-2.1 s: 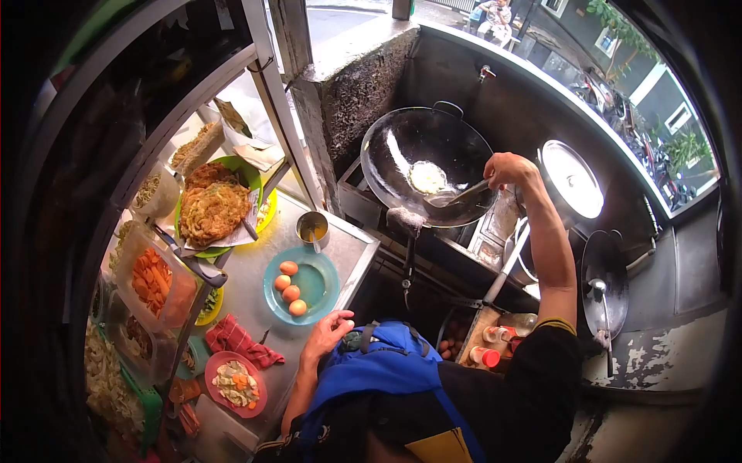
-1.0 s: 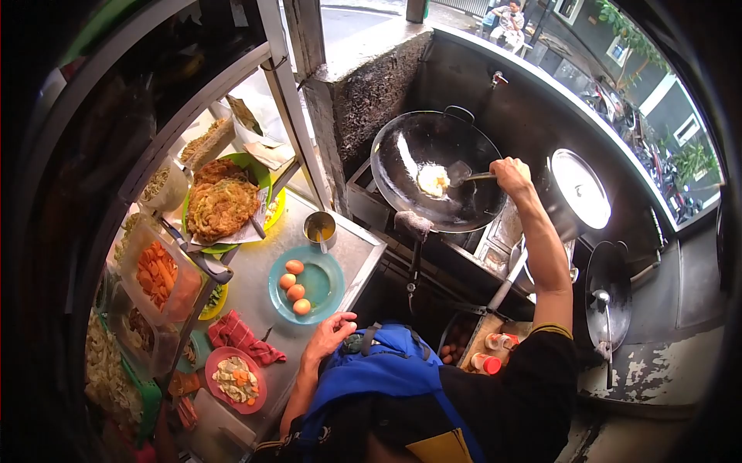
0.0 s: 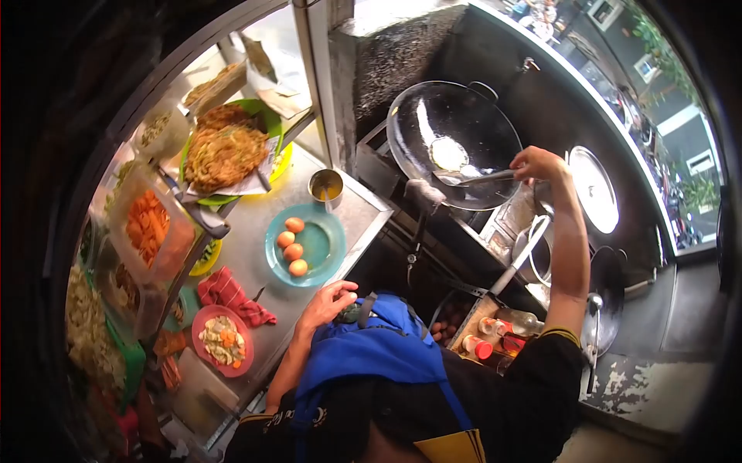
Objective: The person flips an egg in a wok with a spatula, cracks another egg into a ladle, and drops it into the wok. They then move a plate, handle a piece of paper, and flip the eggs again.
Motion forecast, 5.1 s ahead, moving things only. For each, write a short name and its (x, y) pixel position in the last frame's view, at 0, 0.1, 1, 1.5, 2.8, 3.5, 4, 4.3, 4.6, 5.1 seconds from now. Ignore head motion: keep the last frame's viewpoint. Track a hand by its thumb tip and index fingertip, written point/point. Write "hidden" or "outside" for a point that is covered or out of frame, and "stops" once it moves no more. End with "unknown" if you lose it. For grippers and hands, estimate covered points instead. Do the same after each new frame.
metal spatula: (475, 179) (472, 177) (471, 179) (466, 179) (477, 194) (477, 160) (472, 147) (468, 176) (468, 181) (469, 193)
fried egg: (448, 154) (448, 154) (448, 154) (448, 154) (461, 168) (453, 150) (448, 159) stops
right hand: (518, 178)/(514, 170) (517, 177)/(512, 168) (512, 177)/(509, 173) (506, 179)/(504, 173) (501, 223)/(505, 211) (518, 167)/(513, 159) (502, 166)/(496, 161) (488, 198)/(480, 198) (468, 219)/(471, 211) (401, 262)/(401, 259)

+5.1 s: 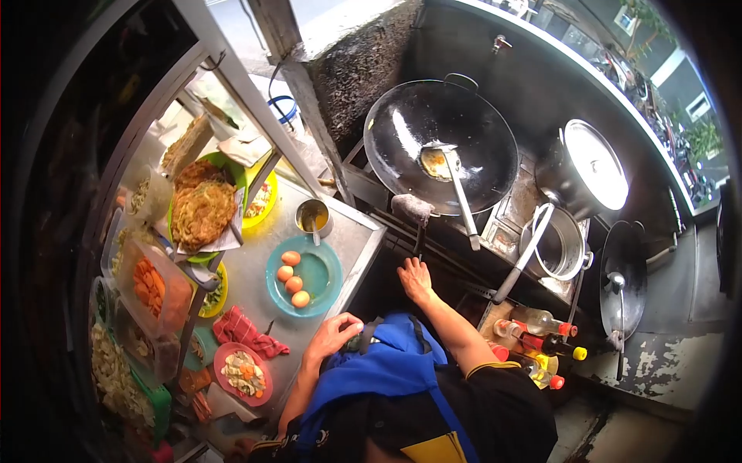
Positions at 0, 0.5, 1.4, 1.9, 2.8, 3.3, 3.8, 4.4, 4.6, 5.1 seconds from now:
left hand: (361, 327)/(360, 327) (368, 327)/(365, 326) (304, 313)/(312, 316) (292, 333)/(297, 331) unknown
right hand: (404, 277)/(403, 274) (408, 275)/(408, 272) (351, 273)/(348, 260) (223, 310)/(215, 302) unknown

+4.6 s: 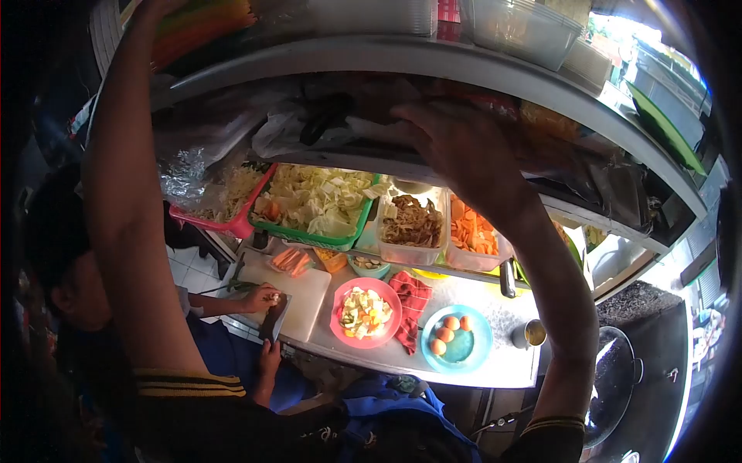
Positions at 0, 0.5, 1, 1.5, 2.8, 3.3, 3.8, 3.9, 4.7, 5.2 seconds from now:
blue plastic plate: hidden hidden hidden hidden outside outside hidden outside (489, 313) (483, 304)
sheet of brown paper: hidden hidden hidden hidden hidden (375, 114) (551, 229) (562, 277) (560, 370) (500, 299)
left hand: (210, 83)/(211, 83) outside outside outside outside unknown
right hand: (405, 137)/(405, 119) (378, 119)/(377, 97) (382, 100)/(362, 81) (391, 104)/(379, 82) (405, 101)/(395, 79) (407, 120)/(402, 100) (625, 285)/(624, 274) (622, 321)/(619, 314) (573, 402)/(574, 395) (503, 328)/(508, 315)

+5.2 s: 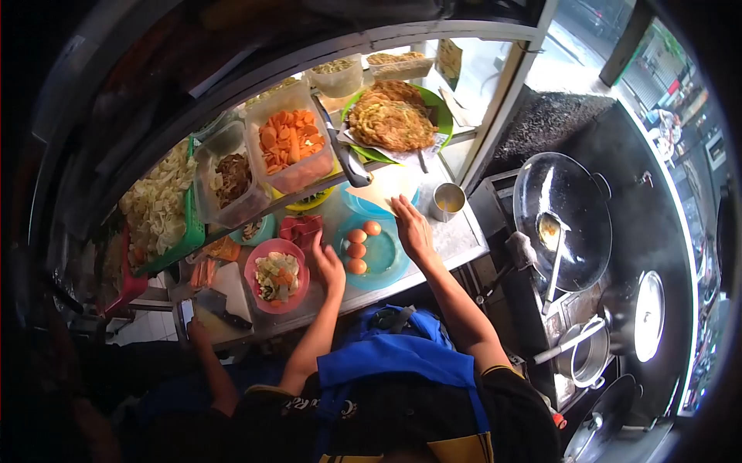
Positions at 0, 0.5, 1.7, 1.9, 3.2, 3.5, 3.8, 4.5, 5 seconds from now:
metal spatula: (556, 264) (556, 264) (556, 264) (556, 264) (556, 264) (556, 264) (556, 264) (560, 255) (575, 264)
teal plate with four eggs: (372, 250) (364, 261) (360, 266) (360, 266) (381, 226) (405, 160) (412, 149) (428, 158) (428, 158)
left hand: (331, 247)/(324, 233) (338, 289)/(333, 279) (389, 282)/(394, 276) (386, 287)/(388, 282) (353, 260)/(347, 254) (378, 181)/(373, 175) (389, 163)/(385, 158) (423, 261)/(425, 256) (421, 276)/(423, 271)
right hand: (399, 216)/(396, 200) (379, 220)/(382, 210) (498, 297)/(498, 294) (458, 301)/(460, 296) (461, 289)/(460, 283) (480, 297)/(479, 290) (503, 306)/(503, 299) (569, 274)/(558, 272) (605, 279)/(606, 270)

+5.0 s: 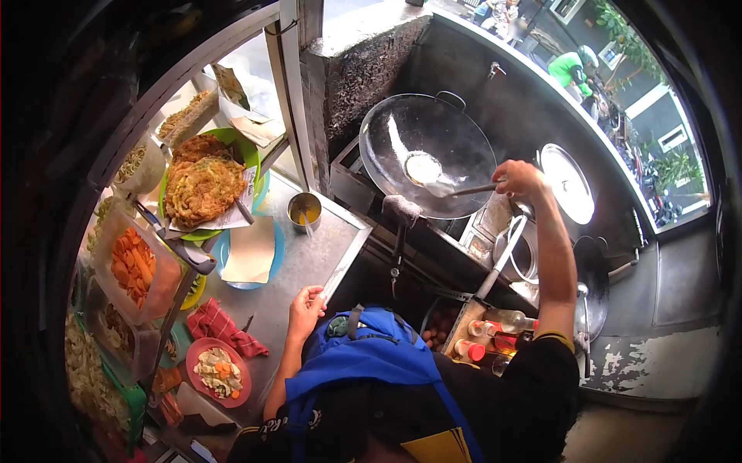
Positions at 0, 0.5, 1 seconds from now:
metal spatula: (461, 191) (449, 187) (432, 169)
fried egg: (422, 169) (422, 165) (428, 138)
right hand: (500, 190)/(496, 180) (482, 184)/(478, 174) (444, 201)/(451, 192)

